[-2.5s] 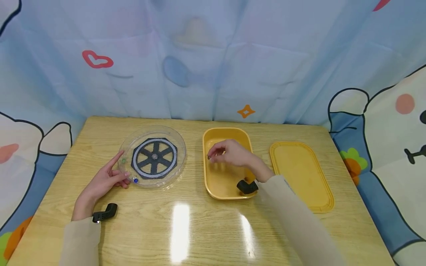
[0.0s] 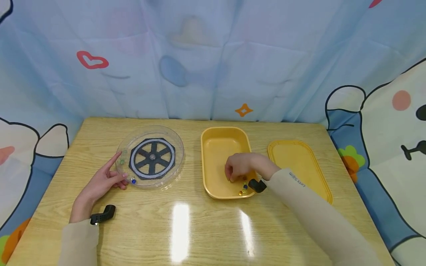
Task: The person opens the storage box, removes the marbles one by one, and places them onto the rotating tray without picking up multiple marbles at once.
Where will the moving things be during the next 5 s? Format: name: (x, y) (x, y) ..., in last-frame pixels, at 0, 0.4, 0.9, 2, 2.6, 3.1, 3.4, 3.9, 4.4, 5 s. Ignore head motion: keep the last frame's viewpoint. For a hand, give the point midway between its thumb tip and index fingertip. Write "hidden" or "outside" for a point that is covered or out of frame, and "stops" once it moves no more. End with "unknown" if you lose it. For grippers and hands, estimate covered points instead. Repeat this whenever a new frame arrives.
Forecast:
amber glass marble: (240, 193) (240, 193) (240, 193) (209, 168) (210, 160) (200, 144) (181, 148) (162, 156) (163, 155) hidden
right hand: (243, 179) (237, 190) (226, 172) (221, 168) (222, 161) (212, 145) (194, 148) (175, 157) (177, 155) (205, 141)

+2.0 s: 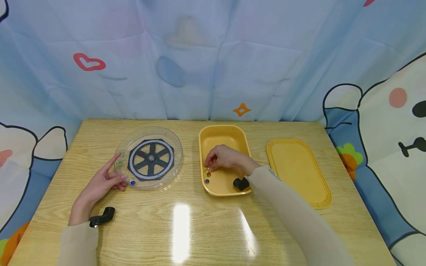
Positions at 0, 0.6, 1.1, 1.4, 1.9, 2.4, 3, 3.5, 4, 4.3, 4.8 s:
amber glass marble: (207, 168) (208, 160) (198, 145) (179, 148) (160, 157) (162, 156) hidden hidden (137, 182) stops
yellow glass marble: hidden hidden (206, 170) (206, 170) (206, 170) (206, 170) (206, 170) (206, 170) (205, 171) (205, 171) (208, 161)
right hand: (219, 167) (221, 161) (210, 146) (193, 148) (174, 158) (176, 155) (203, 141) (219, 158) (219, 170) (220, 170) (222, 162)

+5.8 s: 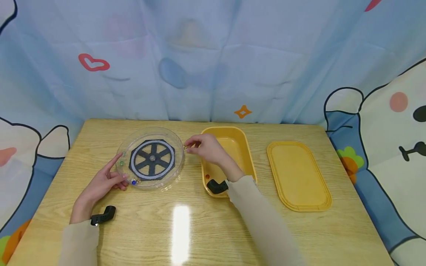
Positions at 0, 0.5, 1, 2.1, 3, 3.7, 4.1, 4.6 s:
yellow glass marble: (186, 148) (169, 156) hidden (129, 168) hidden hidden hidden hidden
red-brown glass marble: (207, 177) (207, 177) (207, 177) (207, 177) (207, 175) (206, 162) (200, 150) (180, 149)
right hand: (198, 148) (183, 156) (189, 152) (221, 164) (220, 176) (218, 162) (213, 151) (192, 149)

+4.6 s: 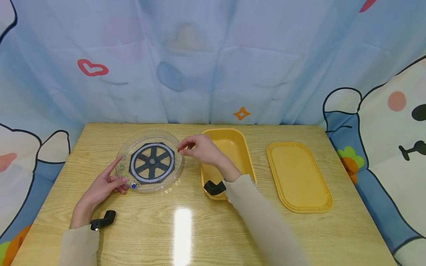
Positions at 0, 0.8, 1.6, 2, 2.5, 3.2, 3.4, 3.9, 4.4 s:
red-brown glass marble: (179, 151) (161, 154) (139, 185) stops
blue glass marble: (244, 188) (244, 188) (244, 188) (244, 188) (244, 188) (244, 188) (244, 188) (244, 188) (207, 160)
right hand: (192, 151) (174, 154) (212, 147) (229, 156) (243, 172) (230, 180) (225, 167) (219, 157) (218, 161)

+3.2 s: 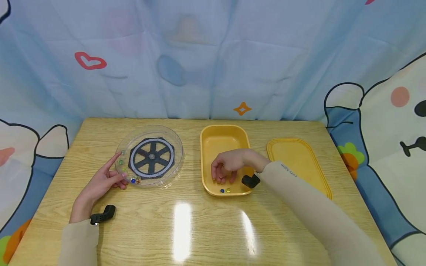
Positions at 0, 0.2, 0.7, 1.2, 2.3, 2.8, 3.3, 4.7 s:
blue glass marble: (222, 191) (222, 191) (222, 191) (207, 155) (207, 148) (193, 142) (172, 147) (141, 182)
right hand: (230, 176) (225, 163) (219, 153) (218, 157) (218, 150) (205, 142) (185, 148) (207, 146)

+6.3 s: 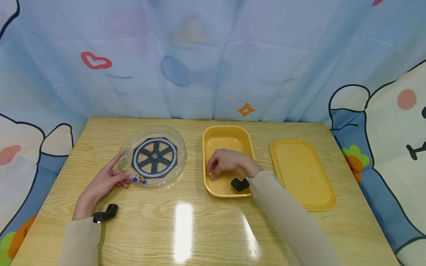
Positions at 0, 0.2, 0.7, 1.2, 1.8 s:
yellow-green glass marble: (210, 174) (209, 172) (200, 158) (177, 148) (167, 166)
right hand: (223, 175) (222, 173) (213, 159) (189, 149) unknown

